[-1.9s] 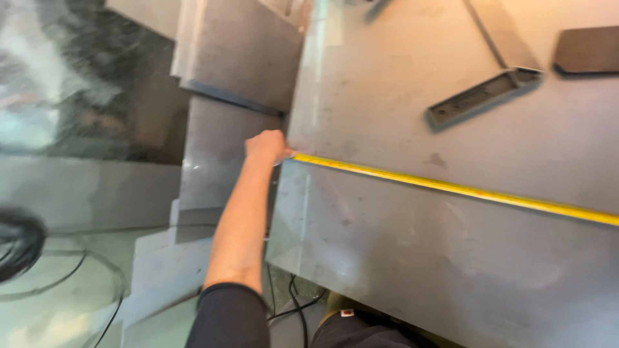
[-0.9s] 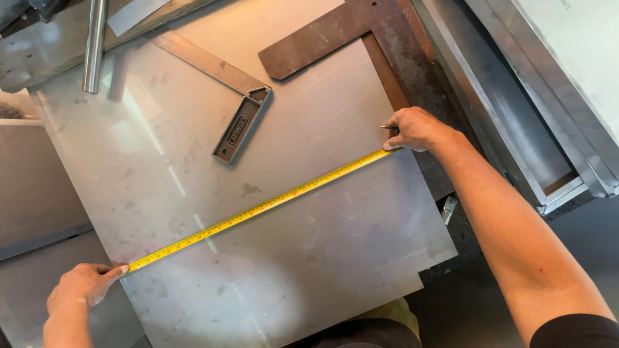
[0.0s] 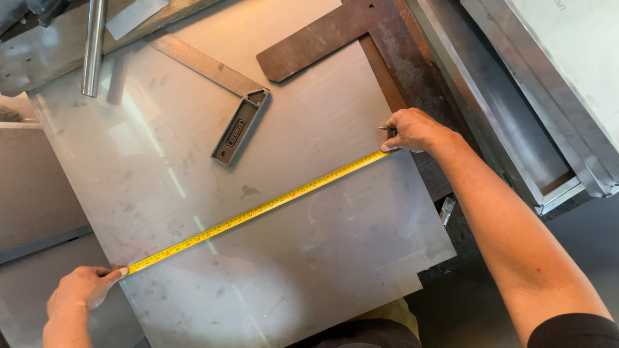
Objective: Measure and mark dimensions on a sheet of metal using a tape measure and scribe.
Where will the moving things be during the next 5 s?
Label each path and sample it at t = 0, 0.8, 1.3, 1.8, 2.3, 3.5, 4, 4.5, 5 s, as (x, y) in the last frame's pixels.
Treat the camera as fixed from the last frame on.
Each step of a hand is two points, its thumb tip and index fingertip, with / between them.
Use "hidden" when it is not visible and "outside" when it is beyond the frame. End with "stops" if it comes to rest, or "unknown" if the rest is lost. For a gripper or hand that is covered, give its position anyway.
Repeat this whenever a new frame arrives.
yellow tape measure: (261, 209) (261, 209) (266, 210) (271, 204) (293, 178) (254, 215) stops
metal scribe with loop end: (389, 130) (390, 131) (392, 131) (401, 131) hidden (384, 138) stops
left hand: (125, 271)/(111, 277) (127, 270)/(111, 275) (133, 268)/(120, 270) (146, 254)/(130, 259) (148, 246)/(128, 251) (130, 268)/(117, 271) (134, 269)/(119, 272) (132, 268)/(119, 272) (130, 265)/(115, 270)
right hand: (384, 151)/(385, 133) (384, 152)/(391, 142) (386, 154)/(391, 136) (394, 155)/(402, 143) unknown

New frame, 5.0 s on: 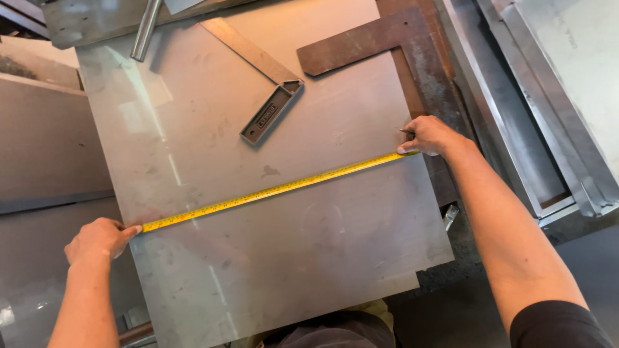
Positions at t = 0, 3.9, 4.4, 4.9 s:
yellow tape measure: (273, 190) (323, 160) (315, 175) (282, 190)
left hand: (138, 230)/(121, 233) (177, 202)/(163, 198) (171, 199)/(173, 196) (156, 218)/(138, 222)

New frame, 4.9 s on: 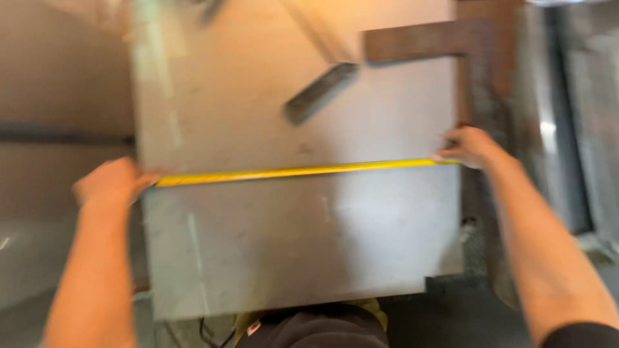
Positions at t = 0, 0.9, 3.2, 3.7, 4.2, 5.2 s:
yellow tape measure: (300, 171) (291, 178) (342, 169) (344, 179) (339, 174) (288, 175)
metal scribe with loop end: hidden (441, 139) hidden hidden hidden (478, 165)
left hand: (161, 177)/(138, 178) (133, 198)/(112, 201) (204, 177)/(190, 168) (196, 176)/(195, 171) (196, 182)/(182, 175) (119, 194)/(97, 193)

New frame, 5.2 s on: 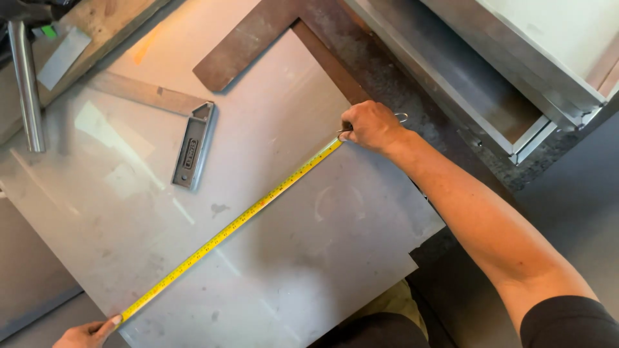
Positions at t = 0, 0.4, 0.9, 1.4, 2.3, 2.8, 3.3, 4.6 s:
metal scribe with loop end: (372, 124) (345, 130) (365, 131) (366, 130) (363, 128) (364, 130) (364, 129) (366, 141)
right hand: (342, 139)/(347, 130) (340, 133)/(346, 138) (341, 140)/(340, 138) (342, 138)/(341, 137) (344, 137)/(340, 138) (343, 141)/(339, 140) stops

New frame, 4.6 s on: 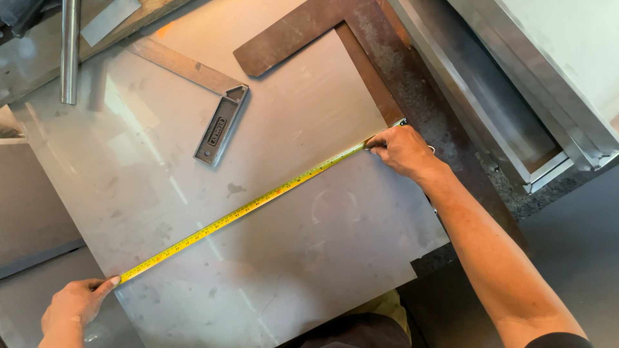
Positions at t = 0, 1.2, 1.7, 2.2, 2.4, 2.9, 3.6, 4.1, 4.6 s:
yellow tape measure: (253, 205) (281, 195) (256, 245) (267, 226) (250, 229) (239, 234) stops
metal scribe with loop end: (399, 147) hidden hidden hidden hidden (378, 178) (392, 185) (365, 179) (389, 182)
left hand: (117, 279)/(104, 288) (169, 249)/(155, 247) (171, 270)/(168, 265) (143, 282)/(133, 292) (118, 283)/(104, 293) (104, 305)/(91, 308) (98, 300)/(86, 304) (98, 303)/(88, 307) (97, 305)/(87, 308)

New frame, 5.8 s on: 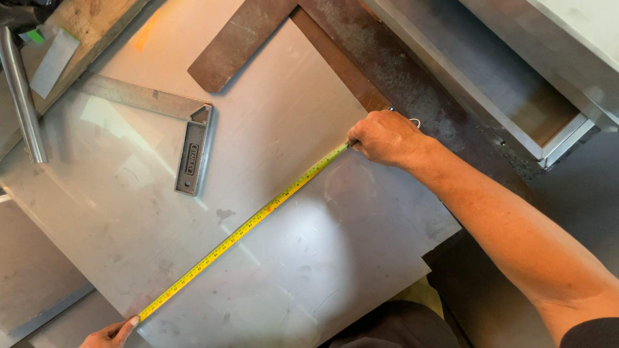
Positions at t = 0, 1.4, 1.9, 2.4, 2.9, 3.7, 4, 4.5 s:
yellow tape measure: (249, 224) (261, 209) (263, 207) (251, 242) (295, 217) (343, 167) (337, 190) (368, 212)
metal scribe with loop end: (383, 133) (367, 140) (386, 147) (365, 142) (381, 143) (386, 128) (397, 149) (417, 189)
left hand: (138, 317)/(131, 321) (140, 311)/(130, 318) (140, 311)/(131, 315) (146, 321)/(137, 326) (221, 275)/(206, 274) (323, 187)/(296, 205) (312, 205)/(284, 215) (362, 217)/(335, 219)
right hand: (357, 144)/(353, 144) (353, 143)/(365, 145) (353, 144)/(365, 143) (352, 153)/(359, 133) (369, 161)/(388, 151) (368, 154)/(387, 136) (369, 187)/(389, 180) (376, 220)/(383, 204)

